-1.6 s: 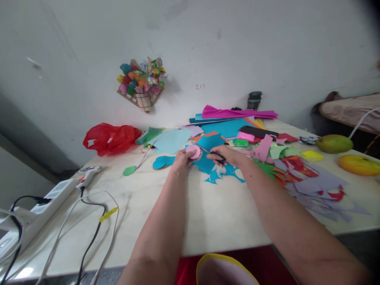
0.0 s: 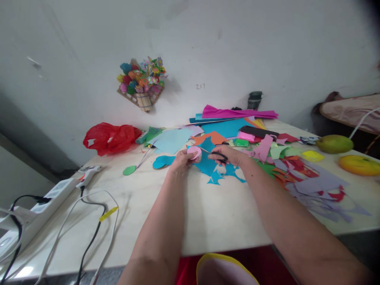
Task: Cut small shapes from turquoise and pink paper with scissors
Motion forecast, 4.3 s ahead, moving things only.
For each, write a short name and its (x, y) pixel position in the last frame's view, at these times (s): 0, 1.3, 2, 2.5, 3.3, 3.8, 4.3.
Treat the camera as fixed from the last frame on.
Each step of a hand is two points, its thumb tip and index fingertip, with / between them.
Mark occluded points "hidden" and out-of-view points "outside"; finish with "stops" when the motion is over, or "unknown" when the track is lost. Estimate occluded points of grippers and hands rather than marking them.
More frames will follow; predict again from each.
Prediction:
black-handled scissors: (213, 154) (213, 154) (213, 154) (214, 155) (212, 155) (211, 156) (212, 163)

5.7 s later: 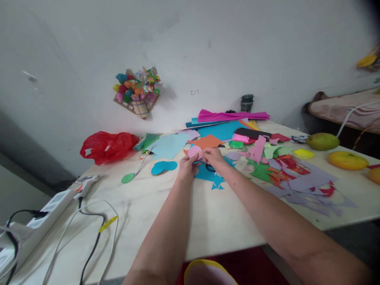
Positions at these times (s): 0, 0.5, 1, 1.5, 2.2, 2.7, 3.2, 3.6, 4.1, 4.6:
black-handled scissors: (209, 166) (209, 166) (208, 163) (207, 151) (209, 154) stops
left hand: (199, 153)/(198, 153) (196, 153)/(194, 153) (195, 151)/(194, 152) (195, 150)/(193, 151) (195, 151)/(191, 151) stops
right hand: (199, 152)/(204, 158) (201, 153)/(203, 159) (212, 166)/(208, 162) (206, 157)/(203, 153) (201, 156)/(207, 160) (202, 158)/(209, 164) stops

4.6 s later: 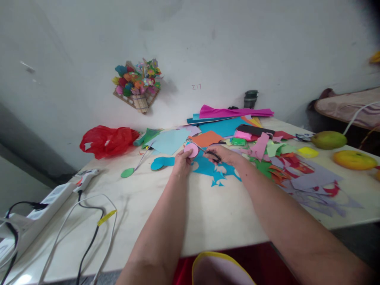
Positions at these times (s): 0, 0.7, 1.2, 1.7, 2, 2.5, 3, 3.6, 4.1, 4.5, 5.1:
black-handled scissors: (209, 153) (209, 153) (209, 148) (208, 147) (207, 146) (209, 152) (210, 153) (209, 150) (207, 146) (205, 145) (205, 149)
left hand: (193, 149)/(190, 148) (192, 149)/(189, 147) (197, 150)/(195, 149) (201, 152)/(199, 152) (201, 153)/(199, 152) (195, 151)/(193, 151) (195, 151)/(193, 151) (196, 151)/(195, 151) (199, 154)/(198, 153) (199, 152)/(198, 151) (193, 147)/(191, 148)
right hand: (204, 156)/(210, 158) (203, 153)/(213, 156) (203, 155)/(206, 152) (201, 152)/(203, 146) (200, 152)/(202, 146) (202, 156)/(209, 160) (202, 156)/(209, 160) (202, 156)/(206, 154) (200, 153)/(203, 147) (200, 151)/(202, 144) (197, 153)/(203, 153)

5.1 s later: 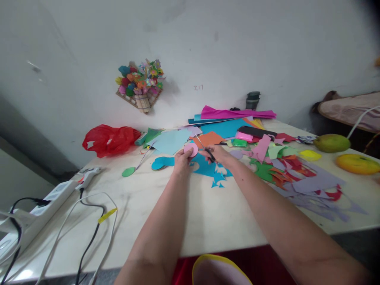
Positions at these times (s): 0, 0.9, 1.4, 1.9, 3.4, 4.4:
right hand: (197, 154)/(204, 153) (198, 157)/(206, 159) stops

